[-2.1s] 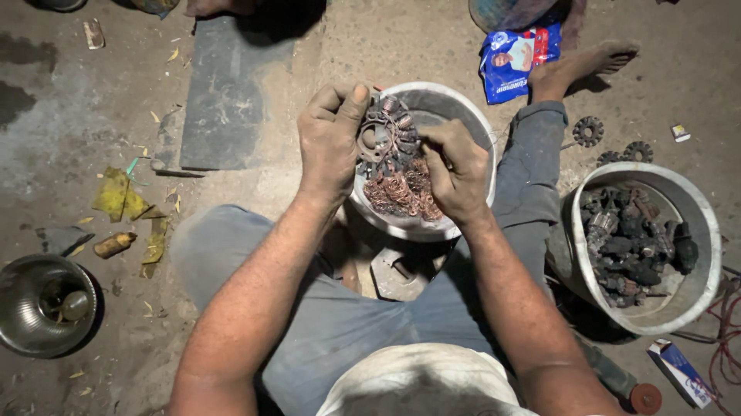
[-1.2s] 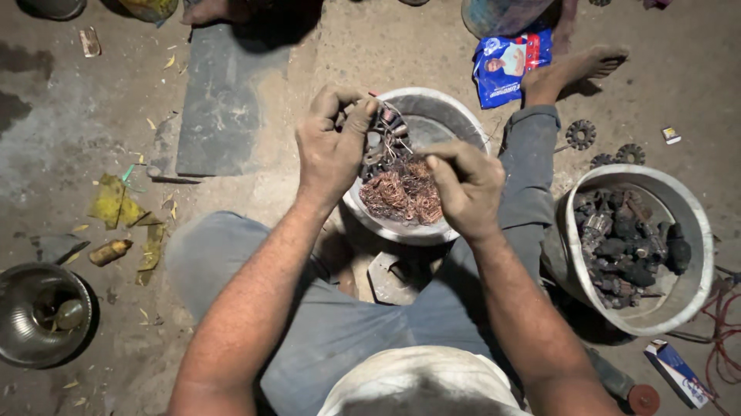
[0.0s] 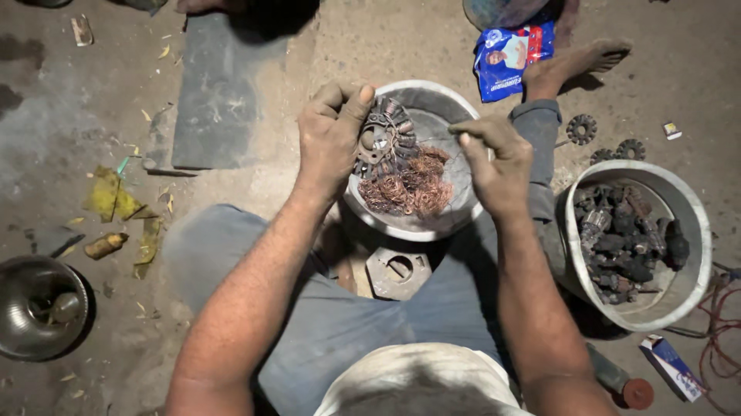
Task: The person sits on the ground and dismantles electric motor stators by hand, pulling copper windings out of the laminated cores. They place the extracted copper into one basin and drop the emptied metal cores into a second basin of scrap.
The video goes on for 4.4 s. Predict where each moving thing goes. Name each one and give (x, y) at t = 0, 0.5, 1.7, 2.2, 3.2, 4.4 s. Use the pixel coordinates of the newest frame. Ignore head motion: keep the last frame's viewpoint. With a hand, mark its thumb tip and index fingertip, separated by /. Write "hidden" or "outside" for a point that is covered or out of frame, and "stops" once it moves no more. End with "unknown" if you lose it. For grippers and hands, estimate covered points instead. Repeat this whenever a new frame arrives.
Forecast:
round slotted motor stator: (383, 135) (390, 140) (389, 133) (403, 162) (439, 173) (423, 99)
thin copper wire strand: (447, 134) (423, 147) (434, 138) (435, 168) (498, 166) (489, 89)
left hand: (368, 90)/(371, 102) (376, 96)/(378, 105) (387, 97)/(381, 102) (421, 150)/(406, 132) (455, 177)/(442, 145) (434, 100)/(425, 84)
right hand: (463, 136)/(458, 123) (435, 149)/(433, 143) (450, 147)/(449, 131) (438, 177)/(447, 163) (506, 176)/(496, 152) (497, 88)/(497, 87)

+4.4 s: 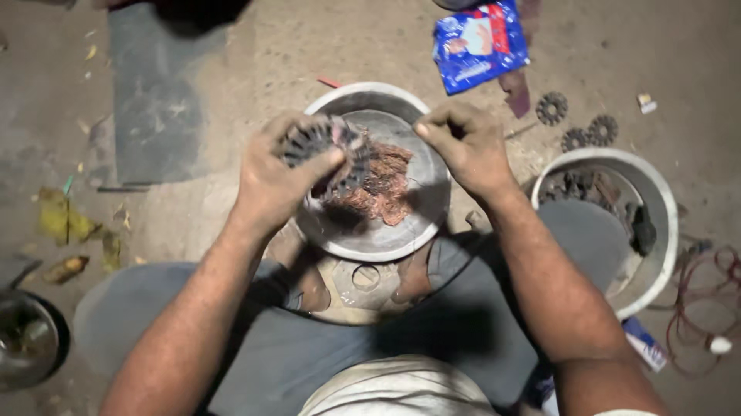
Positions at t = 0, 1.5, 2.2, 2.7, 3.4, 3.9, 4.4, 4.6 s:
round slotted motor stator: (326, 156) (285, 157) (308, 168) (282, 140) (299, 156) (324, 188) (319, 178) (322, 184)
thin copper wire strand: (408, 129) (383, 147) (370, 143) (371, 140) (346, 148) (392, 145) (401, 143) (399, 137)
left hand: (338, 158)/(327, 138) (297, 152)/(291, 131) (321, 166)/(305, 146) (302, 133)/(290, 112) (310, 150)/(297, 129) (337, 179)/(326, 155) (328, 167)/(316, 157) (329, 169)/(320, 156)
right hand: (416, 129)/(418, 126) (406, 148)/(397, 139) (388, 148)/(382, 142) (396, 142)/(391, 133) (366, 154)/(355, 145) (415, 137)/(407, 135) (416, 139)/(412, 137) (409, 128)/(407, 125)

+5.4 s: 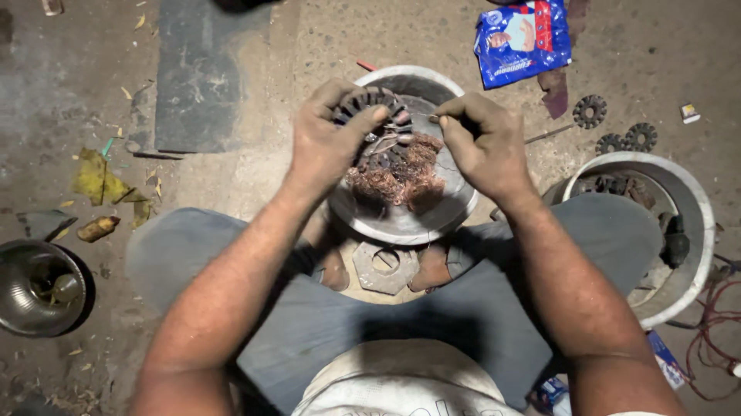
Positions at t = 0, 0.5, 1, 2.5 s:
round slotted motor stator: (373, 127) (365, 122) (364, 116) (451, 145)
thin copper wire strand: (428, 117) (436, 115) (453, 98) (489, 202)
left hand: (381, 115)/(372, 107) (379, 116)/(366, 107) (387, 116)/(378, 97) (239, 265)/(205, 238)
right hand: (446, 123)/(441, 118) (458, 115)/(454, 110) (467, 95)/(466, 88) (473, 160)/(482, 147)

